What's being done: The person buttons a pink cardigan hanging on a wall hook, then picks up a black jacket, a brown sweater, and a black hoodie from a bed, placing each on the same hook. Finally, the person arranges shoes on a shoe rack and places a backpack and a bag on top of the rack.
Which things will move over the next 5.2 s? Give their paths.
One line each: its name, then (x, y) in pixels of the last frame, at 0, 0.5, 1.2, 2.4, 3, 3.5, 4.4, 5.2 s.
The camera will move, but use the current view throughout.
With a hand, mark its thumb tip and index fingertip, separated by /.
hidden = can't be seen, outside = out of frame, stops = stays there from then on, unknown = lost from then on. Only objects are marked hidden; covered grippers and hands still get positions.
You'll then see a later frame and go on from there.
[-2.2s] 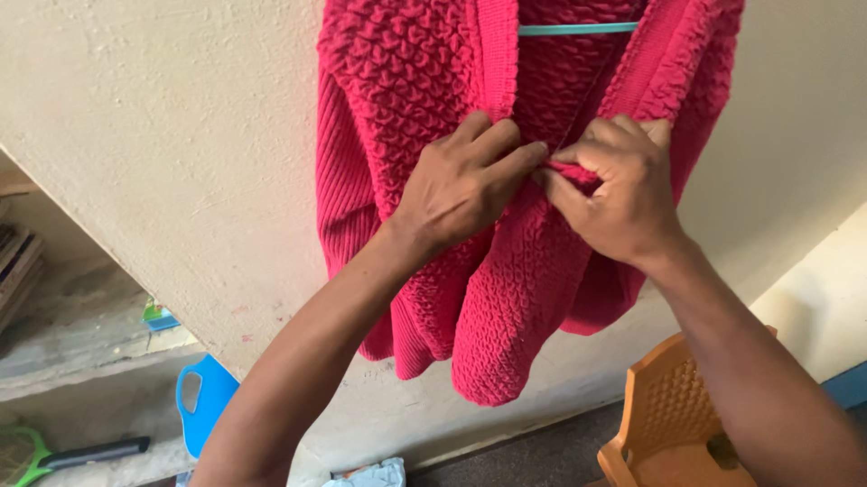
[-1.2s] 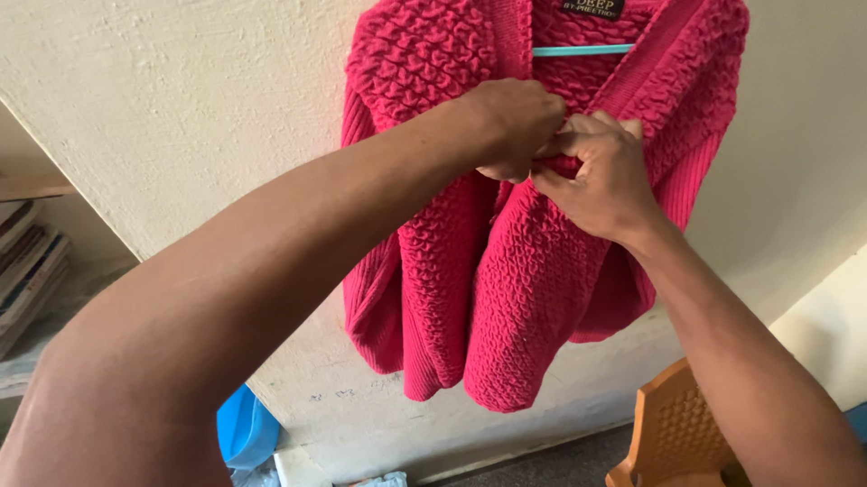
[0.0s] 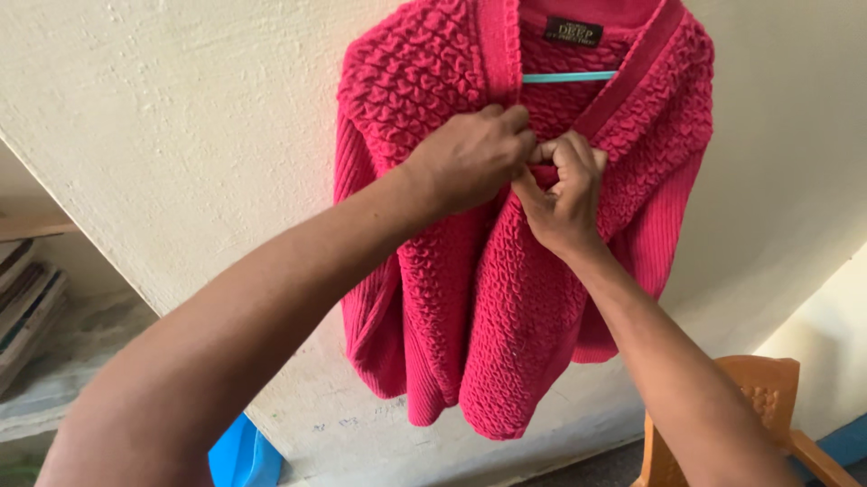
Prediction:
pink knitted cardigan: (515, 203) (523, 198) (524, 191) (509, 178) (512, 191) (493, 197) (494, 193) (515, 192)
left hand: (509, 159)/(514, 143) (515, 158)/(521, 146) (548, 185)/(507, 188) (520, 183)/(518, 168) (514, 177)/(515, 172) (492, 166)/(496, 158) (525, 177)/(517, 188) (516, 215)/(517, 202)
right hand: (504, 166)/(533, 167) (541, 159)/(562, 158) (573, 177)/(589, 165) (546, 169)/(576, 166) (562, 185)/(572, 167) (536, 187)/(541, 173) (534, 182)/(545, 153) (557, 177)/(559, 153)

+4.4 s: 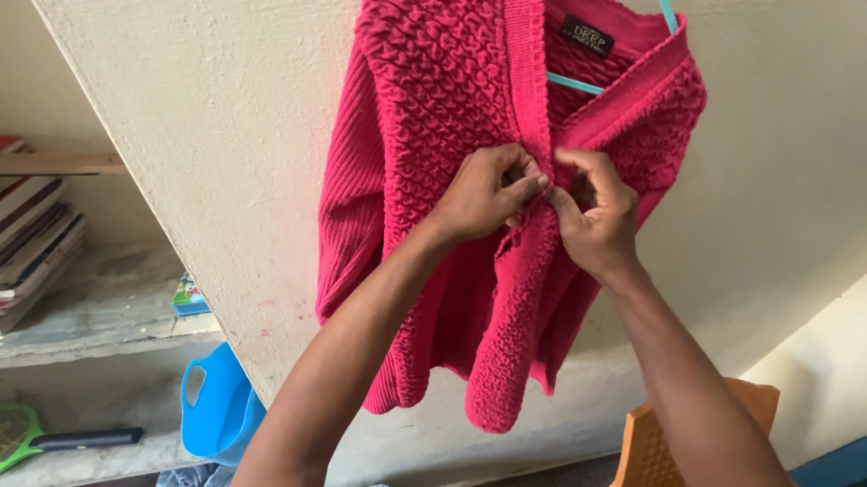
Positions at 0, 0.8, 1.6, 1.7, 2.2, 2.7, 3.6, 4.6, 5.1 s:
pink knitted cardigan: (508, 189) (527, 192) (533, 185) (531, 184) (529, 188) (531, 196) (533, 195) (537, 189) (524, 199)
left hand: (539, 178)/(529, 188) (525, 214)/(528, 202) (523, 225)/(522, 227) (523, 224)/(524, 225) (525, 227)/(533, 229) (524, 225)/(525, 240) (530, 226)/(525, 235) (514, 255)/(521, 246) (513, 278)/(515, 258)
right hand: (546, 184)/(561, 158) (568, 183)/(573, 160) (541, 238)/(545, 240) (542, 240)/(545, 238) (541, 244)/(542, 244) (544, 231)/(546, 232) (546, 226)/(545, 224) (573, 247)/(588, 229) (528, 279)/(535, 270)

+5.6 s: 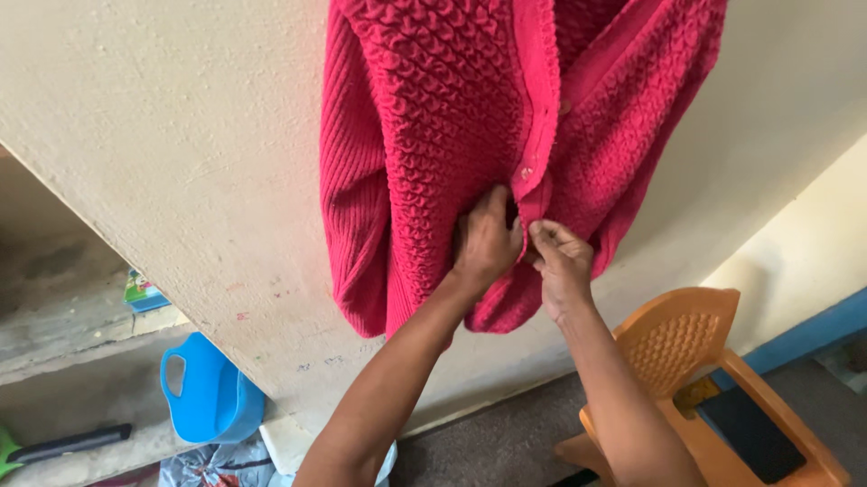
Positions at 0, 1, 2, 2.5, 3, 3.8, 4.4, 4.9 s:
pink knitted cardigan: (512, 149) (497, 147) (501, 154) (509, 153) (522, 153) (525, 121) stops
left hand: (519, 217)/(508, 199) (505, 237)/(500, 228) (510, 238)/(508, 229) (512, 235)/(513, 230) (504, 243)/(511, 250) (513, 210)/(507, 208) (557, 85)/(554, 77) (561, 91)/(565, 79)
right hand: (536, 227)/(531, 224) (529, 238)/(534, 228) (527, 239)/(525, 234) (526, 241)/(531, 236) (537, 250)/(515, 235) (585, 212)/(596, 215) (585, 87)/(600, 95) (584, 92)/(591, 105)

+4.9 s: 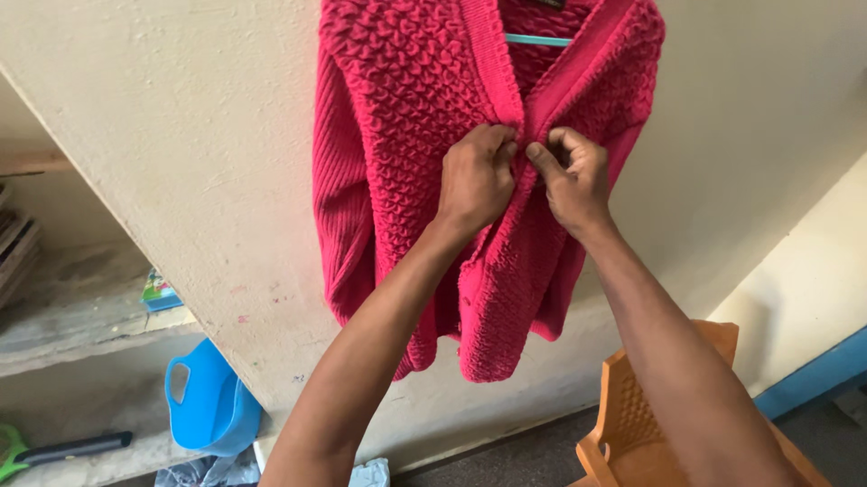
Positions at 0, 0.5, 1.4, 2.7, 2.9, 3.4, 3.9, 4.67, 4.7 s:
pink knitted cardigan: (481, 169) (484, 171) (489, 184) (496, 180) (493, 183) (496, 184) (492, 188) (487, 194) (486, 193)
left hand: (507, 144)/(510, 135) (509, 143)/(515, 139) (506, 137)/(509, 154) (517, 147)/(518, 132) (514, 155)/(515, 140) (519, 160)/(512, 133) (485, 286)/(470, 267) (513, 203)/(506, 189) (508, 199)/(505, 188)
right hand: (527, 145)/(535, 156) (528, 149)/(538, 159) (528, 144)/(531, 141) (546, 140)/(533, 129) (537, 150)/(534, 141) (541, 165)/(547, 154) (506, 271)/(534, 251) (527, 202)/(532, 191) (525, 201)/(530, 191)

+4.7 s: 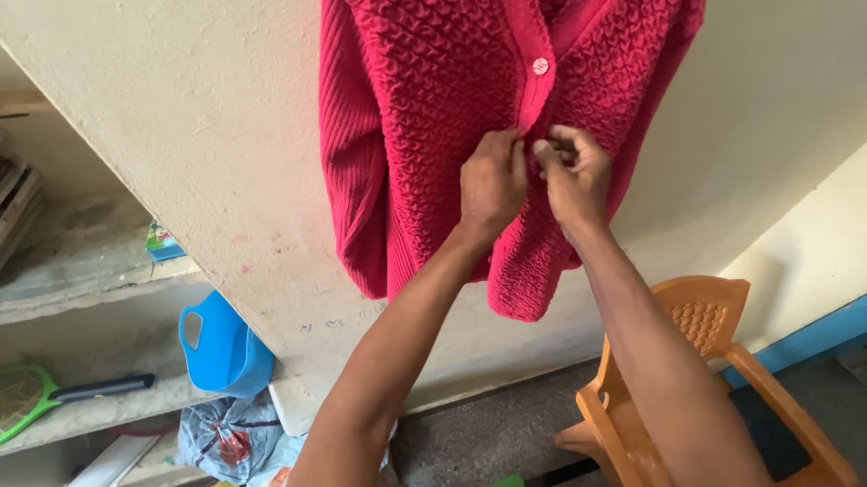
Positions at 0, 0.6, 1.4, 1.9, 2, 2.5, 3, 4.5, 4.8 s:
pink knitted cardigan: (496, 133) (501, 129) (503, 133) (512, 135) (508, 132) (514, 137) (505, 147) (480, 152) (476, 150)
left hand: (520, 140)/(517, 128) (515, 152)/(516, 137) (525, 144)/(522, 161) (524, 135)/(518, 157) (520, 133)/(516, 156) (500, 197)/(502, 192) (503, 231)/(504, 214) (542, 271)/(510, 211) (510, 257)/(504, 230)
right hand: (538, 143)/(544, 131) (541, 154)/(541, 148) (531, 160)/(542, 143) (544, 144)/(533, 134) (544, 142)/(535, 133) (550, 177)/(587, 139) (551, 221)/(555, 221) (546, 223)/(535, 213) (543, 221)/(538, 219)

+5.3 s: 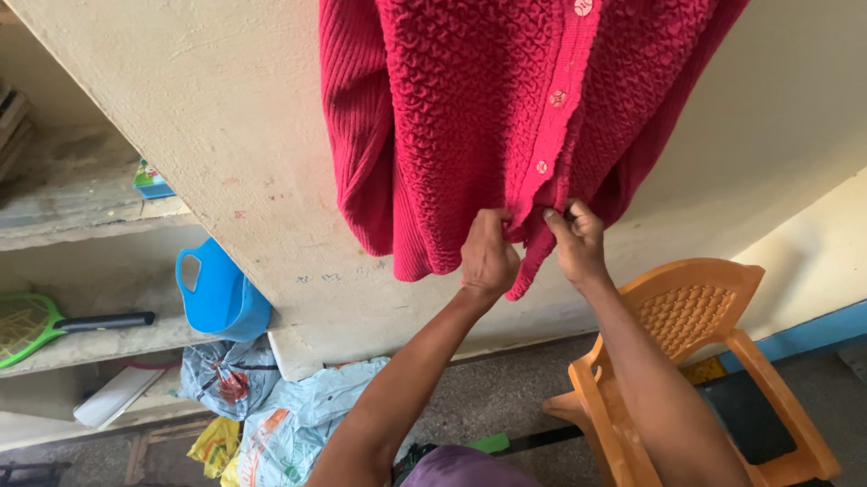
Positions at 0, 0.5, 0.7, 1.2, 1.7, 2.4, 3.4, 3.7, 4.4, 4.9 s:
pink knitted cardigan: (512, 119) (508, 117) (513, 118) (516, 118) (517, 124) (528, 142) (525, 153) stops
left hand: (502, 236)/(505, 213) (513, 216)/(512, 204) (501, 211)/(507, 207) (509, 212)/(511, 211) (503, 212)/(510, 211) (495, 216)/(504, 224) (504, 209)/(516, 225) (505, 270)/(501, 249) (489, 259)/(492, 260) (511, 265)/(509, 253)
right hand: (549, 212)/(547, 210) (535, 211)/(533, 210) (535, 211)/(531, 211) (531, 213)/(527, 212) (525, 213)/(523, 211) (525, 225)/(511, 202) (516, 235)/(520, 234) (530, 225)/(555, 210) (504, 263)/(515, 251) (532, 258)/(529, 253)

